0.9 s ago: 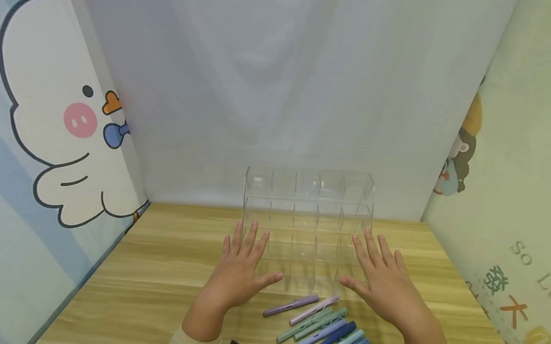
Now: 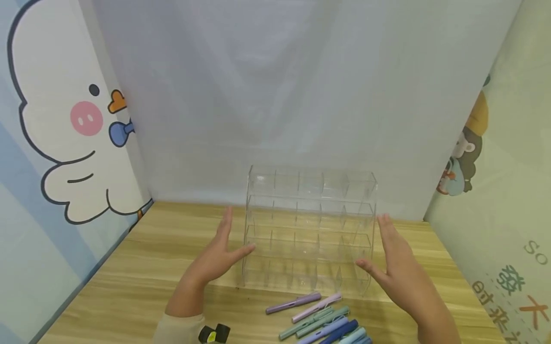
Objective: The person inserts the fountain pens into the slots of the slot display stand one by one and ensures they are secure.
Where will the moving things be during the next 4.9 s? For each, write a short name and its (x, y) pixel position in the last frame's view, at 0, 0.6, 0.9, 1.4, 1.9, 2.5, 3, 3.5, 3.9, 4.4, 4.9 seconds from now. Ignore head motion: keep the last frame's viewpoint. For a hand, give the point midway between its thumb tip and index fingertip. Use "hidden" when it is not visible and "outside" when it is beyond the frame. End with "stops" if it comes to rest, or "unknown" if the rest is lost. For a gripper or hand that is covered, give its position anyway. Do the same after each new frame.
medium blue fountain pen: (362, 341) (362, 341) (362, 341) (362, 341) (362, 341) outside outside outside (352, 335) (350, 293) (350, 259)
left hand: (241, 222) (248, 232) stops
right hand: (360, 233) (377, 224) (377, 224) (375, 238) (354, 290) (350, 337) (354, 335) (357, 337) (358, 317) (358, 269) (355, 234)

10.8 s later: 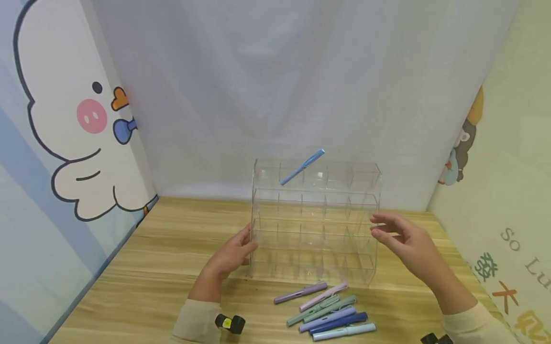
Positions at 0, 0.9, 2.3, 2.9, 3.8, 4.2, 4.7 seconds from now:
pale aqua fountain pen: (344, 332) (344, 332) (344, 333) (344, 329) (349, 295) (355, 257) (364, 216)
right hand: (363, 221) (347, 305) (354, 319) (356, 322) (352, 270) (354, 233) (361, 193)

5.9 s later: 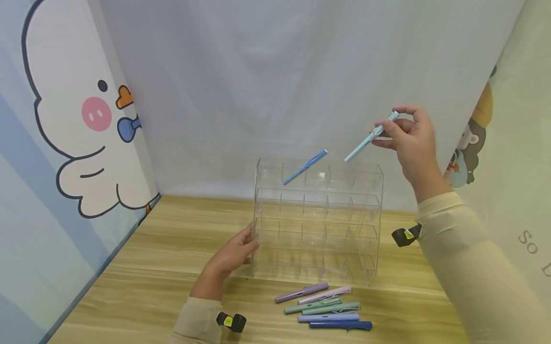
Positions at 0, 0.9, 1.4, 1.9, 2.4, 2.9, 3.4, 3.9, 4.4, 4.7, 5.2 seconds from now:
pale aqua fountain pen: (371, 137) (342, 157) (333, 166) stops
right hand: (376, 120) (348, 139) (338, 149) (335, 152) (337, 154) (337, 154) (346, 144) (389, 135) (405, 166) (397, 189) (378, 228)

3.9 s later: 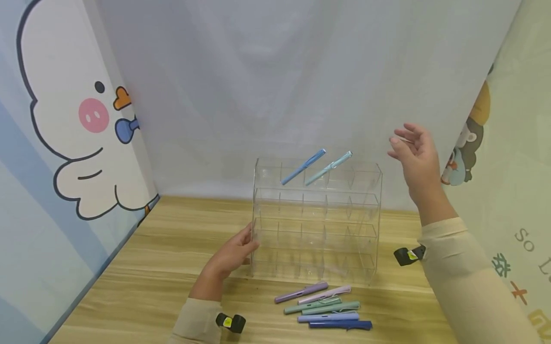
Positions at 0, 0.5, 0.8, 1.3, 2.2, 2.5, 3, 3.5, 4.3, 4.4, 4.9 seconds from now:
navy blue fountain pen: (340, 325) (340, 325) (340, 325) (340, 325) (340, 325) (340, 325) (341, 325) (341, 324) (346, 290) (349, 280) (371, 240)
right hand: (387, 134) (404, 165) (395, 188) (377, 227) (348, 297) (348, 311) (350, 319) (351, 318) (354, 274) (356, 263) (365, 217)

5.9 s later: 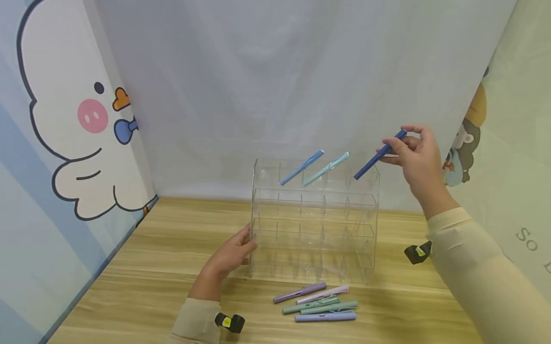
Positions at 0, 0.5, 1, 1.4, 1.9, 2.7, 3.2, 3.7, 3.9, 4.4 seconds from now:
navy blue fountain pen: (381, 155) (374, 151) (367, 159) (357, 165) (351, 170) stops
right hand: (385, 135) (380, 134) (371, 141) (363, 148) (361, 154) (368, 150) (395, 155) (380, 200) (367, 220) (350, 250)

